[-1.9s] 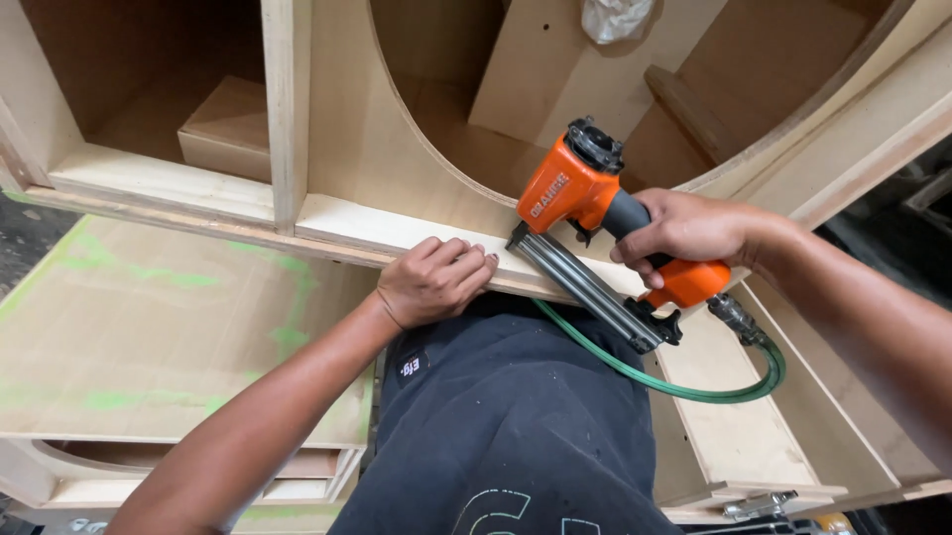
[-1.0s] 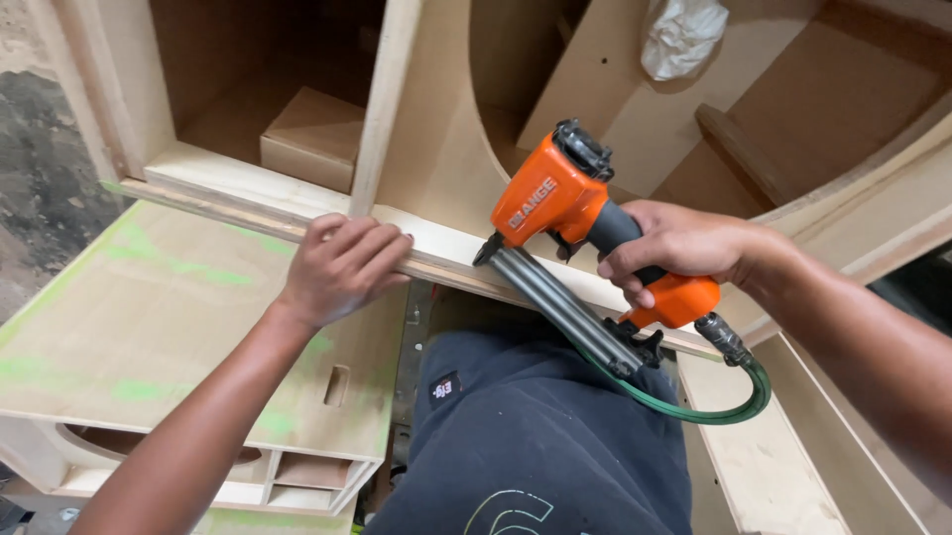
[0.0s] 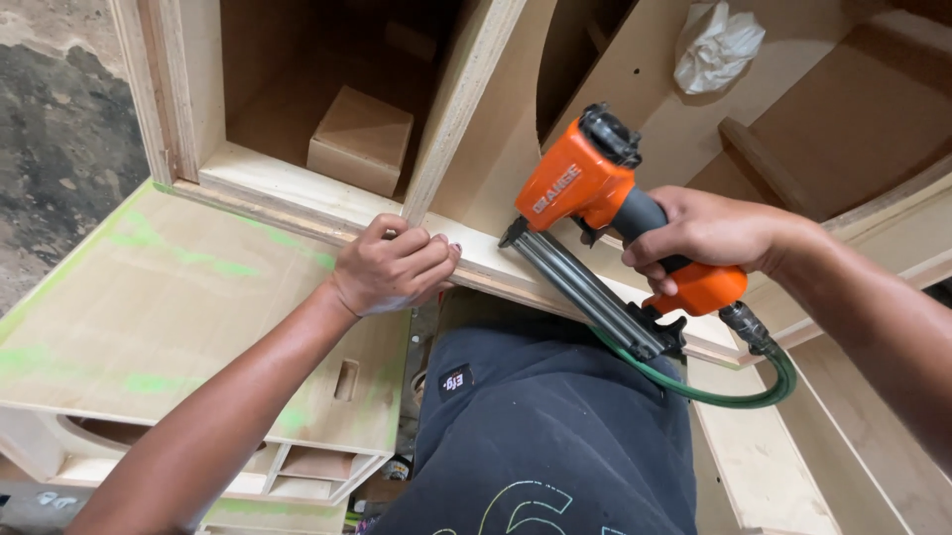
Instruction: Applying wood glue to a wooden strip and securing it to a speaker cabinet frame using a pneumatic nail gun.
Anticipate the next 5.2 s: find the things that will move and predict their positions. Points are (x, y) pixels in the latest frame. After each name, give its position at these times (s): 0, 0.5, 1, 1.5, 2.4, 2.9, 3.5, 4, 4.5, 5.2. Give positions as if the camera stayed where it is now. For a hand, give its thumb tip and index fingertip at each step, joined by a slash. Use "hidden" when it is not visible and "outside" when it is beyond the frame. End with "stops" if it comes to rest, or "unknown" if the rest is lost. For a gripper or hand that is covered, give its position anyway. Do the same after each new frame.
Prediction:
orange pneumatic nail gun with green hose: (602, 198) (597, 207) (772, 265) (791, 312) (758, 292) (742, 276) (805, 293) (800, 314) (802, 314) (821, 327)
left hand: (458, 250)/(440, 254) (455, 281)/(447, 251) (476, 290)/(468, 255) (629, 348)/(633, 317) (623, 336)/(586, 283) (623, 337)/(587, 283) (623, 338)/(587, 287) stops
right hand: (629, 264)/(653, 257) (630, 273)/(640, 280) (780, 326)/(782, 323) (799, 371)/(819, 372) (773, 349)/(802, 353) (757, 331)/(761, 325) (805, 348)/(823, 353) (803, 365)/(818, 367) (806, 364)/(790, 359) (823, 384)/(833, 381)

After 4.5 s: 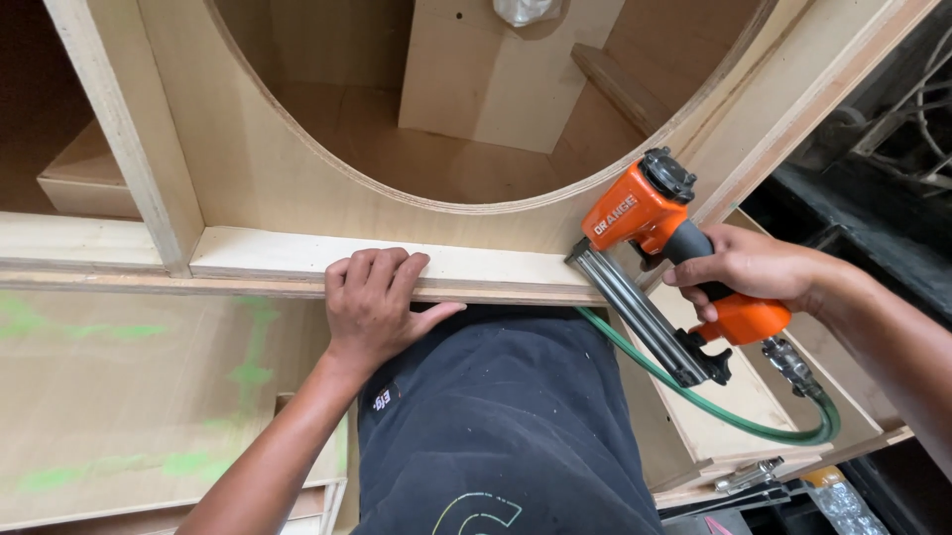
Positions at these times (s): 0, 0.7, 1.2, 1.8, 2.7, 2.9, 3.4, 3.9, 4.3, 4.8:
orange pneumatic nail gun with green hose: (659, 229) (679, 238) (676, 228) (703, 243) (634, 221) (629, 223) (614, 226) (577, 219) (546, 207) (475, 190)
left hand: (467, 303)/(416, 264) (465, 306)/(414, 263) (469, 303)/(417, 264) (465, 306)/(415, 264) (460, 306)/(412, 262) (460, 306)/(412, 263) (460, 305)/(410, 263) (448, 304)/(410, 267) (445, 304)/(410, 270) (189, 211)/(133, 190)
right hand: (672, 281)/(661, 279) (692, 297)/(704, 292) (688, 287)/(707, 282) (721, 301)/(705, 295) (651, 276)/(677, 280) (646, 281)/(674, 281) (635, 288)/(653, 283) (598, 280)/(585, 274) (569, 268)/(560, 260) (509, 256)/(529, 261)

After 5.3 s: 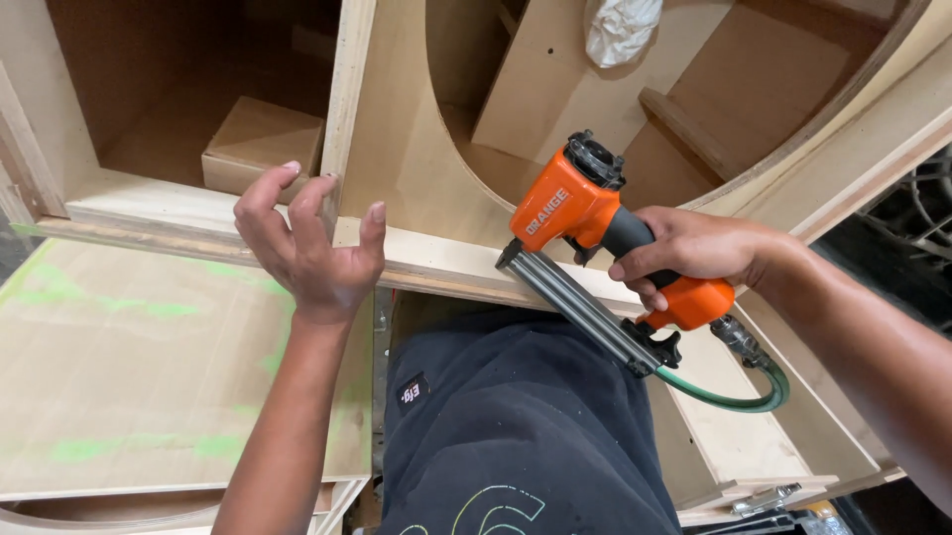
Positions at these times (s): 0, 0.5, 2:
orange pneumatic nail gun with green hose: (592, 218) (553, 202) (491, 185)
left hand: (381, 208)/(331, 180) (376, 209)/(330, 180) (179, 246)/(198, 195)
right hand: (614, 284)/(634, 291) (580, 269)/(597, 276) (510, 254)/(517, 260)

